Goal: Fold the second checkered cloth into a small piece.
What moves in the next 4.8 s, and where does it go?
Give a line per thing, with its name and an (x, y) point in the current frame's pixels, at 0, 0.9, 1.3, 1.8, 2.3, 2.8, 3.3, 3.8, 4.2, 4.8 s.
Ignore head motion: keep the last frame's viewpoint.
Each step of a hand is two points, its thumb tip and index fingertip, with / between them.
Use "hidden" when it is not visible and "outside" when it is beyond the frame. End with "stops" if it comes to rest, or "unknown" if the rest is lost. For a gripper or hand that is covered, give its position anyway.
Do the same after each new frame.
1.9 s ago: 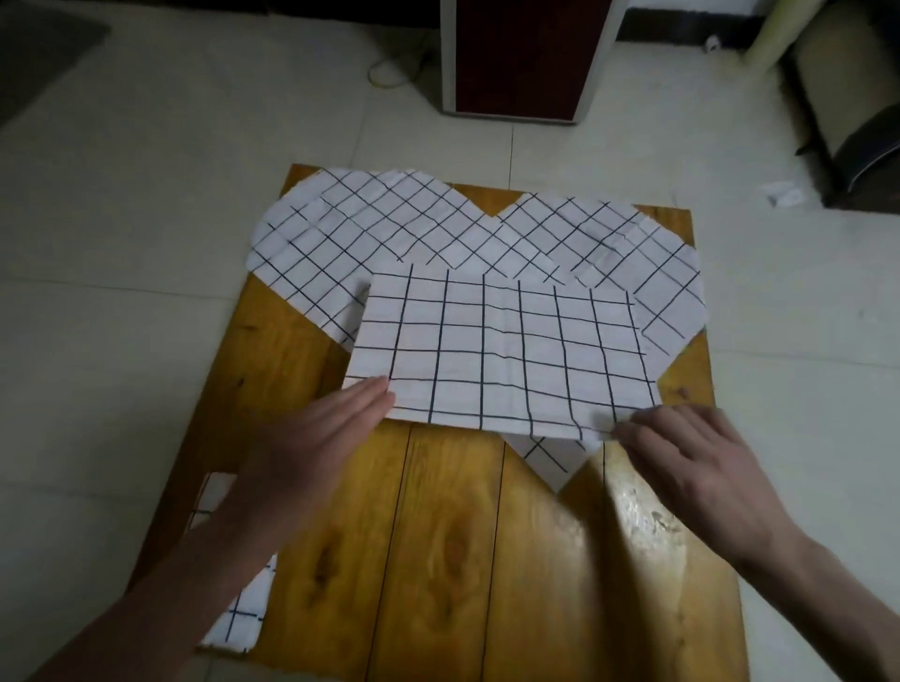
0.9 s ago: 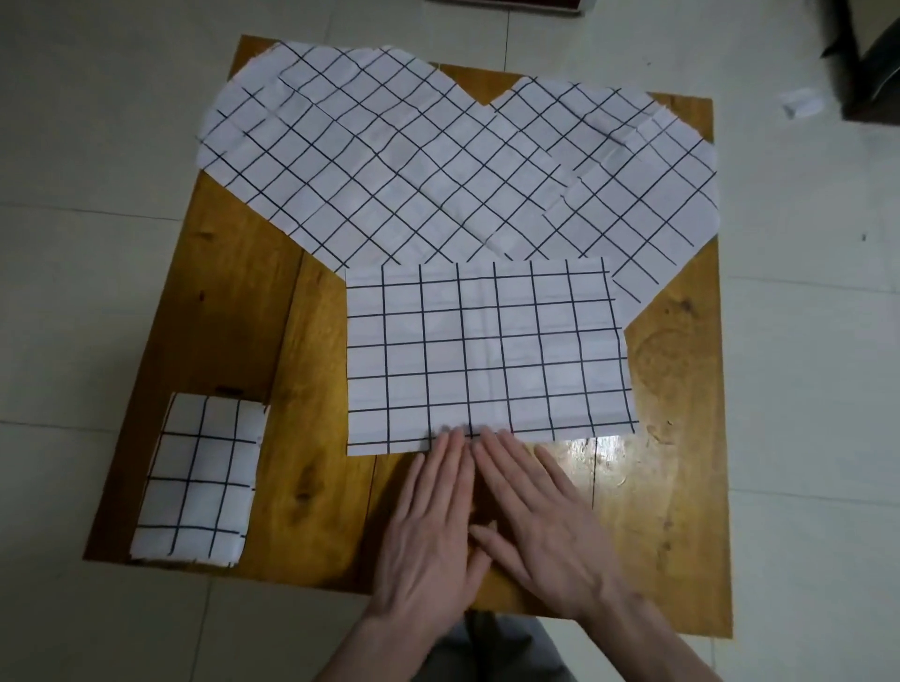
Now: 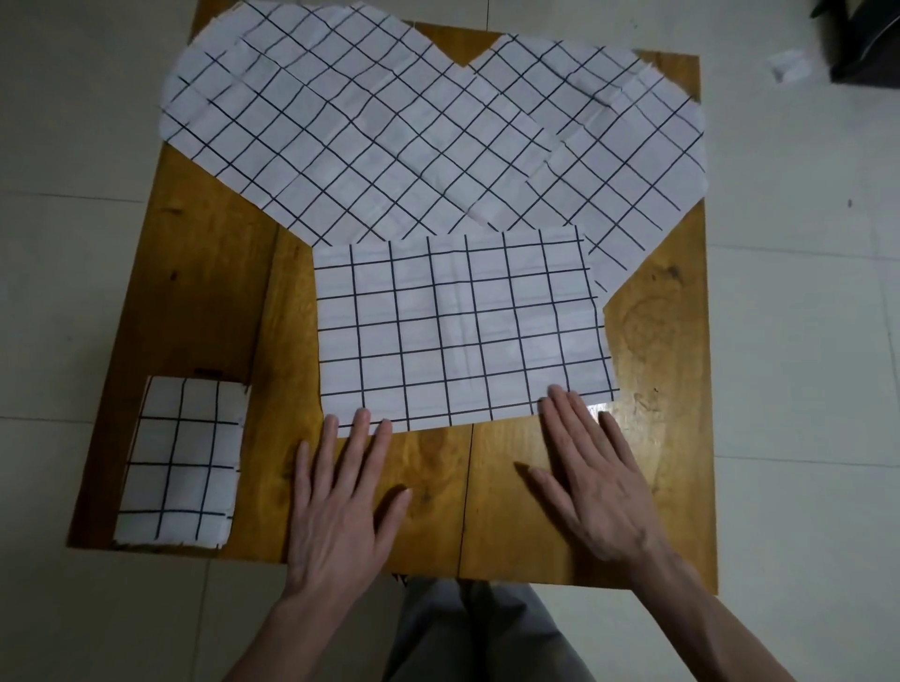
white checkered cloth: (460, 329) (454, 336) (456, 336) (460, 338) (487, 349) (502, 349) (480, 345) (432, 347) (423, 351) (418, 351)
left hand: (405, 487)/(380, 423) (442, 486)/(409, 424) (493, 477)/(470, 418) (499, 475)/(473, 419) (522, 491)/(500, 433) (533, 486)/(503, 427) (513, 475)/(482, 415) (394, 477)/(365, 417) (388, 475)/(354, 415) (366, 480)/(359, 427)
right hand: (534, 465)/(549, 399) (581, 414)/(606, 373) (567, 392)/(612, 368) (576, 398)/(624, 368) (603, 395)/(635, 385) (627, 399)/(607, 429) (532, 437)/(532, 384) (419, 433)/(412, 392) (386, 438)/(381, 402) (393, 448)/(387, 399)

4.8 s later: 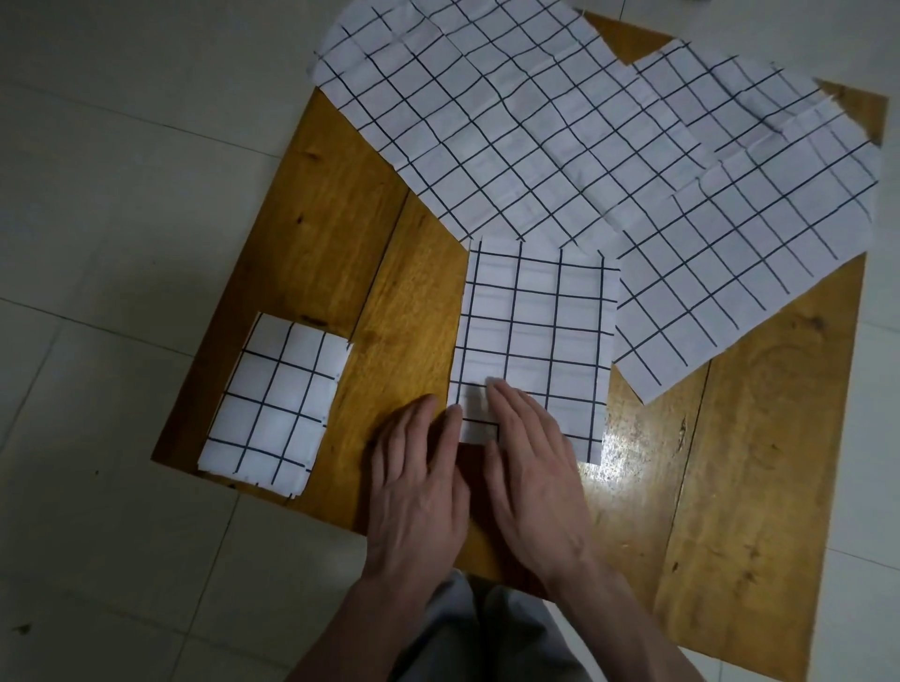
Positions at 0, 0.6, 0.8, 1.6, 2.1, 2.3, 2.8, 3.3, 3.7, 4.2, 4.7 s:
white checkered cloth: (533, 347) (558, 341) (564, 345) (574, 363) stops
left hand: (451, 467)/(450, 411) (485, 449)/(468, 394) (526, 491)/(529, 444) (455, 491)/(455, 431) (529, 490)/(523, 433) (524, 491)/(519, 435) (515, 494)/(517, 434) (517, 495)/(516, 434) (534, 494)/(517, 433) (574, 482)/(552, 424) (577, 486)/(552, 429)
right hand: (491, 441)/(492, 389) (565, 444)/(569, 393) (555, 450)/(565, 401) (539, 477)/(548, 415) (536, 473)/(542, 416) (543, 478)/(550, 419) (543, 491)/(556, 428) (631, 488)/(657, 428) (639, 465)/(654, 423) (629, 426)/(696, 418) (654, 412)/(664, 420)

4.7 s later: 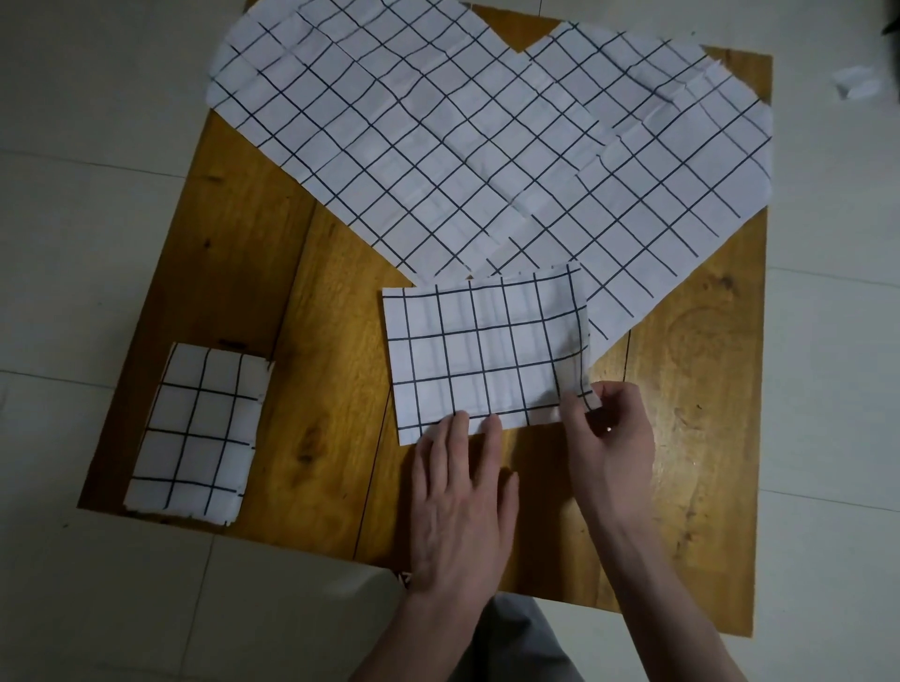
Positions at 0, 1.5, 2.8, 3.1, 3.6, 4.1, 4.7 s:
white checkered cloth: (489, 353) (463, 368) (481, 373) (478, 379) (476, 381) (477, 382) (481, 398)
left hand: (509, 472)/(483, 420) (422, 469)/(413, 413) (436, 468)/(428, 408) (438, 484)/(426, 422) (432, 488)/(416, 422) (427, 488)/(409, 423) (420, 460)/(415, 423)
right hand: (570, 389)/(579, 396) (458, 456)/(450, 419) (455, 437)/(469, 395) (443, 485)/(444, 419) (470, 492)/(477, 419) (514, 483)/(524, 412) (498, 397)/(498, 330)

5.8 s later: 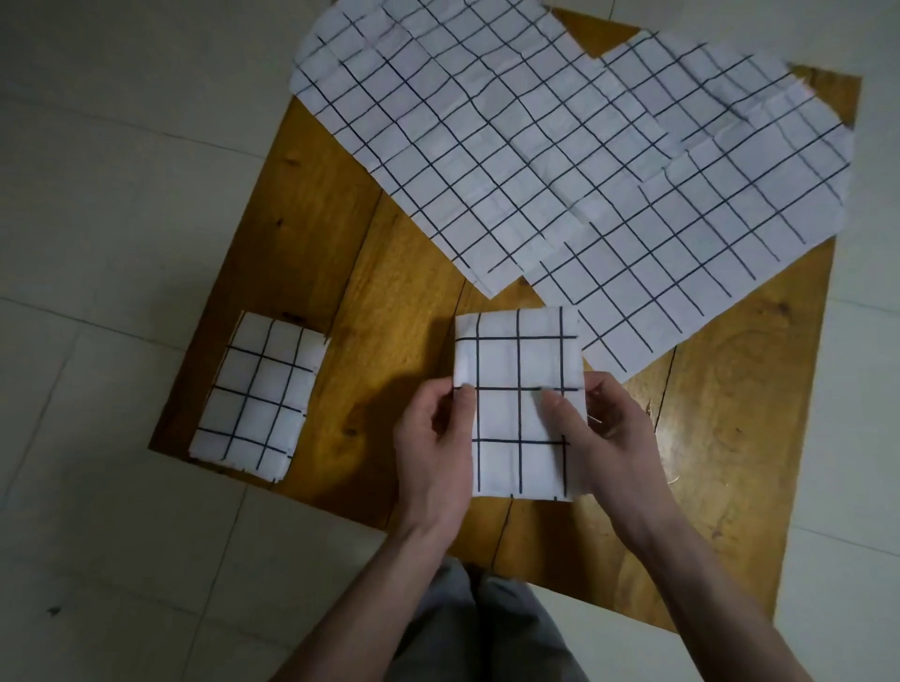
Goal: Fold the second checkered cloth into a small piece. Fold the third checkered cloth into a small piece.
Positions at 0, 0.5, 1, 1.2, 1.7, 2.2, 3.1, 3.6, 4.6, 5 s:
white checkered cloth: (519, 404) (486, 417) (412, 434) (392, 431) (390, 444) (389, 437) (393, 409) stops
left hand: (464, 391)/(474, 383) (435, 397)/(438, 387) (371, 405)/(376, 399) (356, 406)/(355, 397) (354, 417)/(349, 412) (350, 413)/(347, 398) unknown
right hand: (554, 395)/(553, 396) (537, 392)/(530, 411) (453, 430)/(451, 431) (428, 430)/(428, 431) (425, 434)/(431, 444) (426, 424)/(442, 423) unknown

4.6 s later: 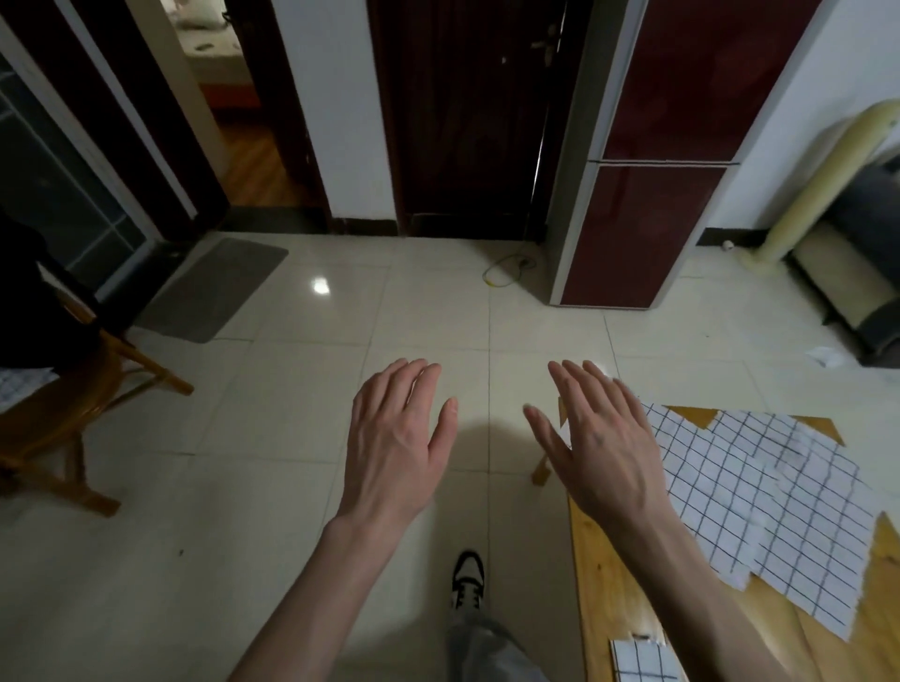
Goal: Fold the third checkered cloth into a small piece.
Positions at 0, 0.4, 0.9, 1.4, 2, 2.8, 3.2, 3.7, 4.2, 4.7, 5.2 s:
white checkered cloth with rounded end: (703, 492) (703, 492) (703, 492) (703, 492) (703, 492) (703, 492) (703, 492) (703, 492) (650, 461) (643, 455) (651, 450)
left hand: (446, 398)/(429, 370) (466, 264)/(456, 248) (500, 188)/(497, 181) (543, 156)/(545, 157) (644, 194)/(659, 189) (726, 292)/(745, 302) (702, 369)/(717, 381) (666, 427)/(683, 436) (656, 432)/(668, 438) (655, 431)/(661, 435) (680, 422)/(680, 426)
right hand: (530, 408)/(557, 365) (534, 274)/(559, 255) (555, 208)/(582, 200) (576, 180)/(609, 183) (669, 228)/(707, 239) (718, 332)/(752, 361) (688, 405)/(709, 431) (642, 473)/(662, 484) (633, 478)/(643, 485) (635, 468)/(636, 472) (625, 478)/(632, 477)

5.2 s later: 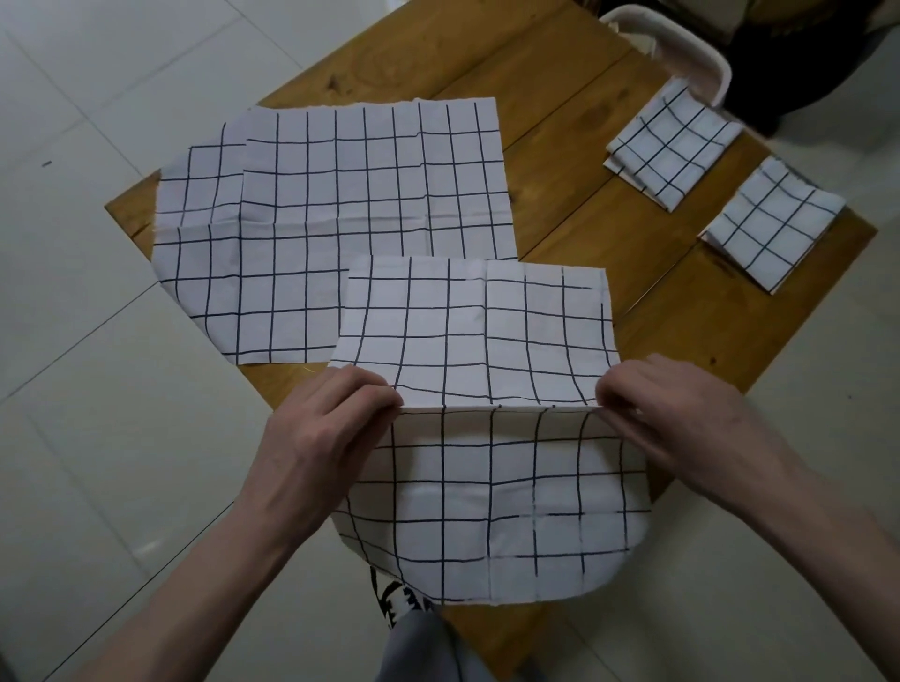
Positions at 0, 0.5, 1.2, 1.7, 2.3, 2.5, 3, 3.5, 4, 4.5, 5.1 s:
white checkered cloth with rounded end: (492, 415) (506, 364) (506, 219) (487, 350) (484, 347) (484, 350) (485, 349) (483, 349) (484, 350) (485, 351) (497, 365)
left hand: (392, 404)/(390, 400) (327, 343)/(329, 334) (283, 320)/(288, 298) (343, 449)/(346, 431) (460, 506)/(446, 432) (452, 515)/(442, 435) (436, 508)/(413, 431) (395, 501)/(370, 430) (394, 492)/(371, 426) (517, 487)/(502, 421) (528, 505)/(512, 438)
right hand: (606, 417)/(606, 409) (668, 346)/(659, 326) (686, 349)/(674, 317) (617, 452)/(609, 426) (433, 517)/(461, 438) (436, 520)/(465, 442) (506, 499)/(535, 431) (575, 484)/(610, 426) (579, 476)/(608, 423) (604, 431)/(645, 401) (608, 425)/(648, 403)

